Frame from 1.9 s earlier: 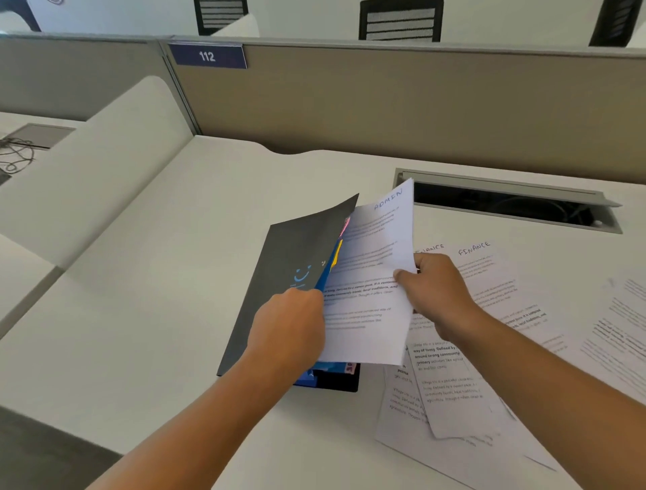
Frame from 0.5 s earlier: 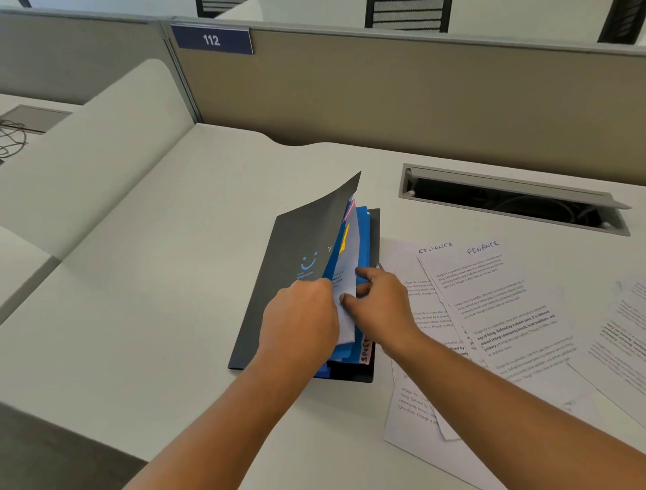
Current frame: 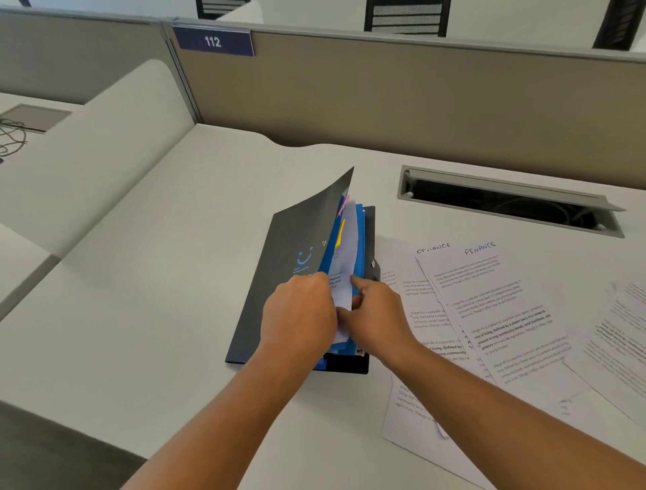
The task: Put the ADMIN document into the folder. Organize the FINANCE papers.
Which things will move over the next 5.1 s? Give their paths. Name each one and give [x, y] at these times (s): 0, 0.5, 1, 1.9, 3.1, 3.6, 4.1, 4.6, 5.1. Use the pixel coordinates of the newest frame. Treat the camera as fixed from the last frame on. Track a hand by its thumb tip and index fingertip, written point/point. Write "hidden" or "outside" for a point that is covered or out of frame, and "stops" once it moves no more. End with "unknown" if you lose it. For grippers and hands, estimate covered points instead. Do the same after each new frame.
dark grey expanding folder: [295, 271] [298, 267] [294, 268] [282, 275] stops
left hand: [331, 300]/[319, 284] [336, 302]/[323, 280] [328, 301]/[322, 282] [323, 328]/[298, 299] [481, 352]/[465, 359] [477, 330]/[471, 340] [473, 302]/[440, 300] [444, 274]/[415, 250] [457, 259]/[458, 260]
right hand: [335, 306]/[343, 274] [329, 318]/[340, 284] [344, 315]/[355, 294] [505, 372]/[500, 362] [523, 409]/[524, 351] [510, 405]/[495, 393] [499, 425]/[494, 391] [496, 427]/[495, 389] [508, 405]/[510, 363]

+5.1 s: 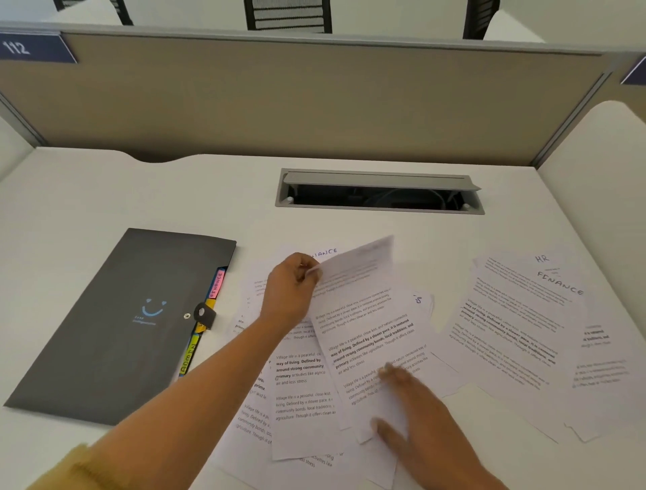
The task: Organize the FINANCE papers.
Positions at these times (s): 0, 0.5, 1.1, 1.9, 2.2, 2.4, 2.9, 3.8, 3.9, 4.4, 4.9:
FINANCE sheet: [365, 328] [378, 321] [321, 344] [288, 349] [288, 351] [291, 355] [255, 296] [322, 240] [296, 219] [305, 193] hidden
FINANCE sheet: [510, 331] [510, 331] [510, 331] [520, 331] [524, 326] [525, 321] [359, 347] [347, 345] [332, 346] [347, 318] [303, 357]
left hand: [318, 269]/[317, 270] [298, 243]/[287, 244] [273, 329]/[280, 321] [245, 338]/[250, 329] [241, 341]/[246, 331] [245, 339]/[253, 333] [282, 333]/[293, 329] [291, 348]/[288, 322] [289, 344]/[284, 316] [301, 348]/[296, 317] [273, 348]/[263, 334]
right hand: [370, 418]/[376, 369] [431, 293]/[432, 287] [483, 332]/[492, 334] [522, 372]/[542, 380] [553, 345]/[564, 344] [533, 329]/[535, 330] [418, 382]/[412, 355] [388, 371]/[385, 343] [385, 375]/[381, 345] [394, 347]/[393, 333] [425, 353]/[395, 327]

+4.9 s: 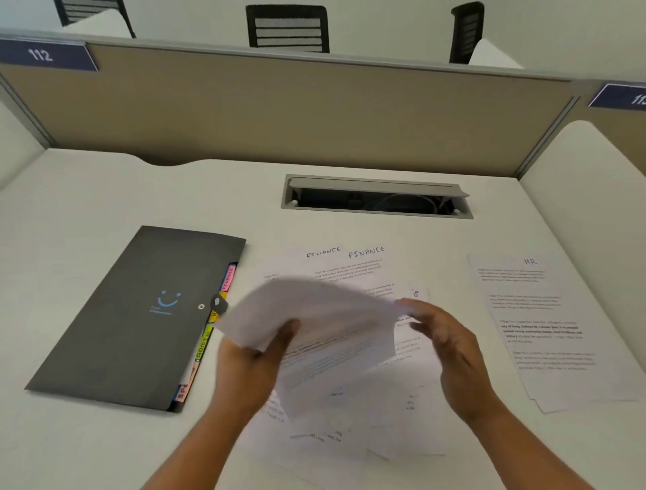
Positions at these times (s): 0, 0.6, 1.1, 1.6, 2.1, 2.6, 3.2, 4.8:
FINANCE sheet: [323, 328] [208, 341] [175, 341] [175, 337] [194, 317] [191, 318] [193, 320] [243, 257]
FINANCE sheet: [363, 273] [368, 325] [314, 322] [318, 333] [330, 317] [328, 320] [326, 312] [348, 295]
left hand: [295, 322]/[289, 308] [178, 320]/[163, 310] [152, 321]/[138, 313] [154, 316]/[139, 312] [176, 306]/[165, 303] [173, 308]/[162, 302] [169, 311]/[158, 305] [282, 287]/[288, 277]
right hand: [429, 321]/[400, 307] [398, 356]/[429, 342] [353, 344]/[360, 351] [336, 329]/[349, 330] [342, 308]/[370, 294] [338, 312]/[363, 302] [357, 299]/[364, 294] [408, 216]/[395, 203]

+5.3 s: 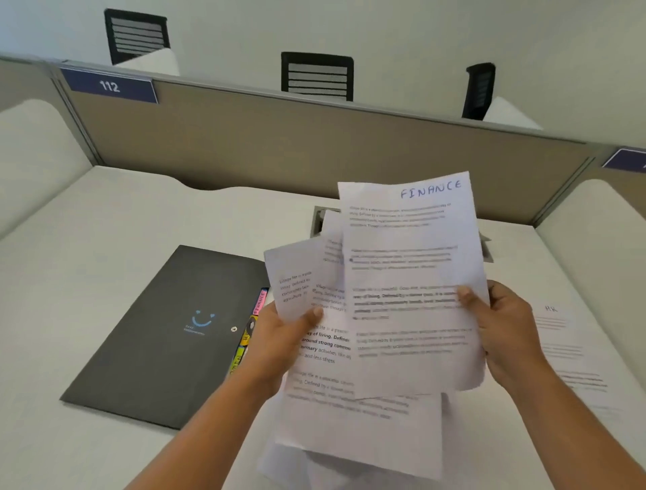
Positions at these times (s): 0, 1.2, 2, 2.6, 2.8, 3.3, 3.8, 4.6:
FINANCE sheet: [412, 288] [387, 329] [407, 317] [451, 323] [449, 328] [446, 328] [442, 293] [433, 209]
FINANCE sheet: hidden hidden hidden [332, 349] [332, 349] [332, 345] [356, 360] [383, 353]
left hand: [321, 312]/[320, 302] [351, 303]/[353, 288] [369, 301]/[375, 279] [323, 304]/[306, 287] [310, 312]/[294, 281] [308, 310]/[296, 288] [307, 336]/[319, 325] [344, 237]/[342, 244]
right hand: [457, 287]/[458, 290] [422, 309]/[418, 289] [436, 327]/[446, 301] [483, 333]/[481, 325] [481, 338]/[475, 330] [481, 344]/[475, 329] unknown

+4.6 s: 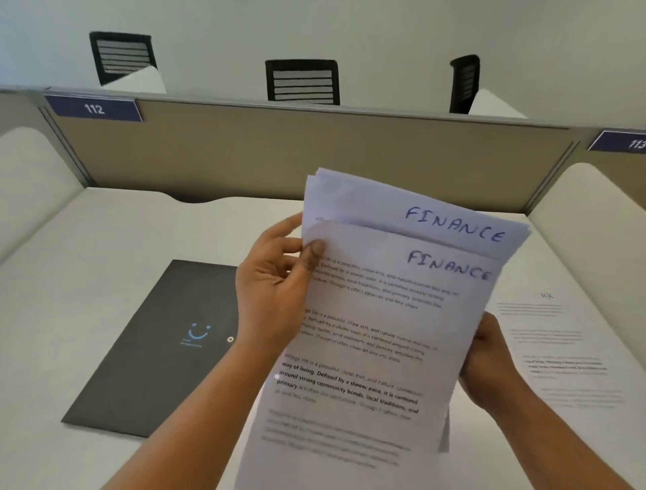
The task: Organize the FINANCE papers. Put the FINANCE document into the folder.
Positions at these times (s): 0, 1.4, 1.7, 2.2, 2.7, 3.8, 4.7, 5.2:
dark grey expanding folder: [167, 343] [167, 343] [167, 343] [167, 343] [167, 343] [167, 343] [159, 332] [160, 343]
FINANCE sheet: [368, 354] [423, 335] [389, 413] [395, 350] [364, 328] [371, 365] [360, 356] [359, 358]
left hand: [321, 242]/[320, 249] [365, 324]/[378, 305] [347, 381]/[352, 373] [349, 354]/[344, 326] [332, 333]/[330, 324] [244, 323]/[209, 296] [200, 310]/[215, 268] [224, 345]/[191, 315]
right hand: [422, 332]/[416, 326] [428, 345]/[448, 323] [391, 433]/[396, 408] [410, 374]/[422, 351] [405, 350]/[397, 341] [396, 374]/[392, 377] [388, 361]/[382, 361] [385, 363]/[380, 362]

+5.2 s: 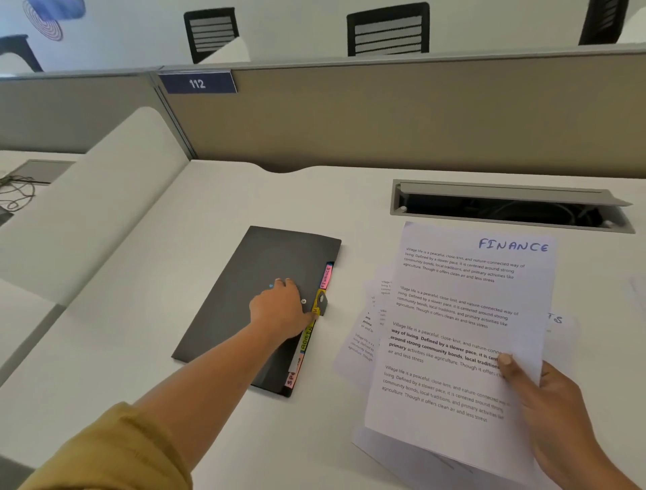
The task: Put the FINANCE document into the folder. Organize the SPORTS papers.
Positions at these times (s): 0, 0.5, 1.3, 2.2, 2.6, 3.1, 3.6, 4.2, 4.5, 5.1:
dark grey expanding folder: [257, 303] [273, 305] [282, 330] [288, 325] [295, 318] [293, 312] [294, 314] [268, 315] [260, 320] [260, 320]
FINANCE sheet: [464, 343] [451, 340] [381, 275] [347, 301] [335, 299] [326, 278] [327, 280] hidden hidden hidden
left hand: [316, 312]/[284, 281] [262, 270]/[271, 274] [302, 287]/[301, 301] [295, 292]/[304, 299] [318, 289]/[315, 281] [314, 275]/[315, 272] [319, 277]/[315, 272] [320, 287]/[316, 279] [330, 313]/[318, 286] [369, 337]/[355, 317]
right hand: [499, 354]/[491, 351] [499, 345]/[487, 339] [422, 260]/[410, 257] [359, 295]/[351, 286] [330, 307]/[340, 275] [320, 321]/[333, 285] [326, 327]/[331, 299] [393, 344]/[389, 334] [438, 388]/[461, 342] [466, 404]/[481, 345]

